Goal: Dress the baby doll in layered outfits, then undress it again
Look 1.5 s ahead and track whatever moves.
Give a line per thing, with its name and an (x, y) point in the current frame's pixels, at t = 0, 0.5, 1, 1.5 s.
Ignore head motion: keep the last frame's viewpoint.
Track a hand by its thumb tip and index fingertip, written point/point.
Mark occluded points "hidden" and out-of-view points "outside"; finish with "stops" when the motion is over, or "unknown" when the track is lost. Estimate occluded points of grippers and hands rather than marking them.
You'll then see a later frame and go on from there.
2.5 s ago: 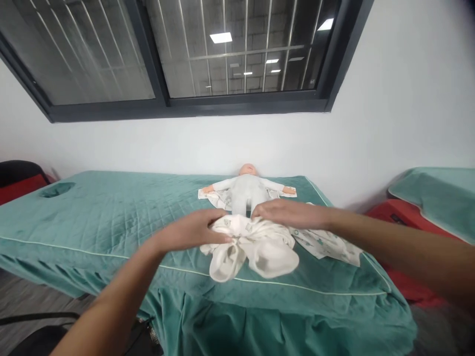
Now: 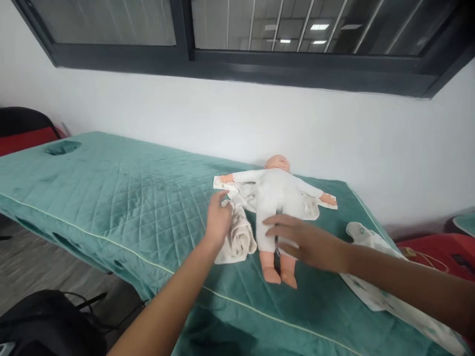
baby doll: (278, 196) (274, 188) (214, 173) (192, 168)
left hand: (236, 207)/(235, 193) (271, 194)/(269, 197) (196, 169)/(207, 176) (175, 177)/(178, 180)

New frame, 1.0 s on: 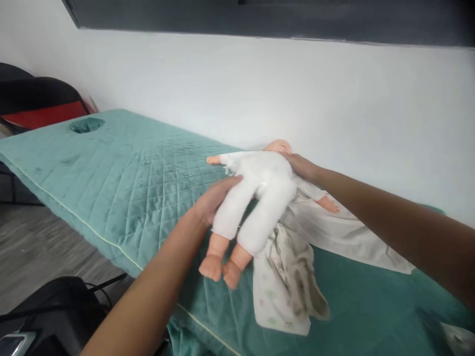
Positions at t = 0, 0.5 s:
baby doll: (263, 180) (225, 173)
left hand: (244, 175)/(253, 184) (207, 178)/(208, 180)
right hand: (275, 149)/(272, 158) (294, 162)/(293, 176)

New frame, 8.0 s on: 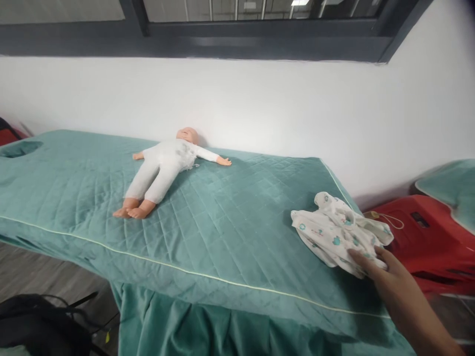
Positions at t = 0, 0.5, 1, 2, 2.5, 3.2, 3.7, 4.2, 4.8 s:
white baby pants with teal print: (334, 235) (277, 223) (244, 239) (221, 225) (404, 228) (411, 216) (330, 218) (336, 210) (385, 288)
white baby shirt with teal print: (375, 230) (375, 230) (375, 230) (375, 230) (302, 225) (248, 212) stops
right hand: (354, 251)/(363, 245) (282, 225)/(281, 212) (266, 233)/(265, 223) (233, 256)/(227, 224) (379, 240)/(379, 210) (388, 225)/(387, 207) (323, 229)/(330, 214) (330, 215)/(335, 205) (300, 212)/(306, 195)

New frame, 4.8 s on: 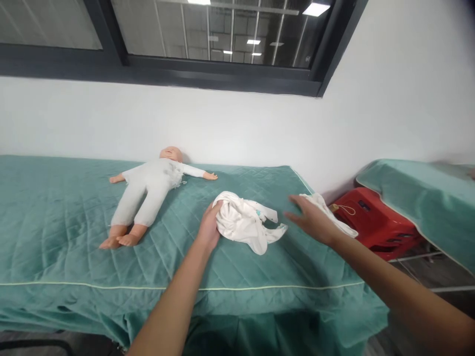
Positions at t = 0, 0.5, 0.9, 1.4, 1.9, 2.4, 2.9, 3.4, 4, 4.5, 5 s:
white baby shirt with teal print: (245, 221) (233, 204) (234, 205) (258, 192) (218, 243) (239, 234) (247, 184) (258, 232) (246, 229) (242, 213) (241, 200)
left hand: (225, 202)/(228, 199) (208, 199)/(214, 196) (178, 191)/(176, 188) (247, 202)/(245, 196) (272, 261)/(273, 255) (228, 211)/(230, 209) (197, 155)/(208, 148) (198, 196)/(197, 195) (229, 213)/(229, 209) (231, 196)/(226, 187) (231, 184)/(225, 180)
right hand: (285, 212)/(287, 198) (265, 181)/(250, 179) (282, 176)/(268, 176) (286, 101)/(275, 105) (222, 228)/(213, 225) (255, 207)/(250, 205) (291, 151)/(284, 152) (299, 186)/(297, 188) (248, 212)/(254, 208) (247, 196)/(257, 185) (244, 186)/(253, 180)

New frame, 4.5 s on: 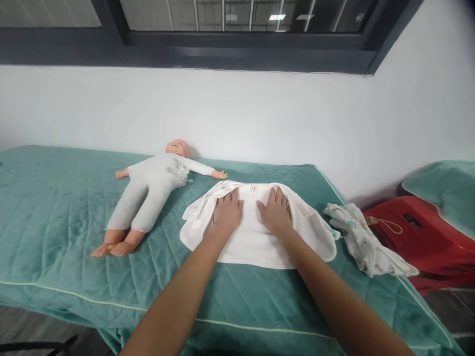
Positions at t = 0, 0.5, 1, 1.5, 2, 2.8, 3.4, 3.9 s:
white baby shirt with teal print: (254, 224) (253, 206) (255, 204) (253, 207) (253, 207) (253, 207) (251, 211) (256, 211)
left hand: (242, 201)/(236, 189) (243, 185)/(236, 179) (245, 195)/(235, 186) (245, 221)/(238, 208) (210, 231)/(222, 222) (214, 230)/(221, 227) (203, 218)/(200, 210) (194, 193)/(196, 193)
right hand: (261, 201)/(274, 189) (258, 187)/(269, 180) (257, 192)/(267, 184) (265, 224)/(266, 209) (292, 242)/(276, 234) (288, 230)/(275, 227) (250, 189)/(247, 186) (229, 186)/(235, 180)

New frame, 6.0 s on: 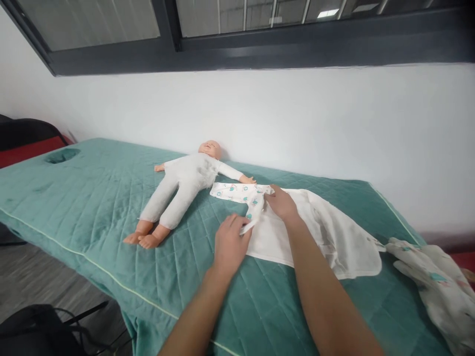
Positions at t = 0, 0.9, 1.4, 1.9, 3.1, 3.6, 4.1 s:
white baby shirt with teal print: (301, 230) (305, 227) (308, 228) (296, 229) (294, 223) stops
left hand: (249, 226)/(251, 227) (278, 242)/(279, 241) (290, 257)/(286, 254) (238, 232)/(233, 221) (257, 236)/(261, 233) stops
right hand: (269, 195)/(268, 188) (272, 194)/(274, 188) (279, 200)/(280, 196) (272, 195)/(265, 196) (262, 250)/(256, 225) (276, 212)/(278, 200) (287, 205)/(303, 197)

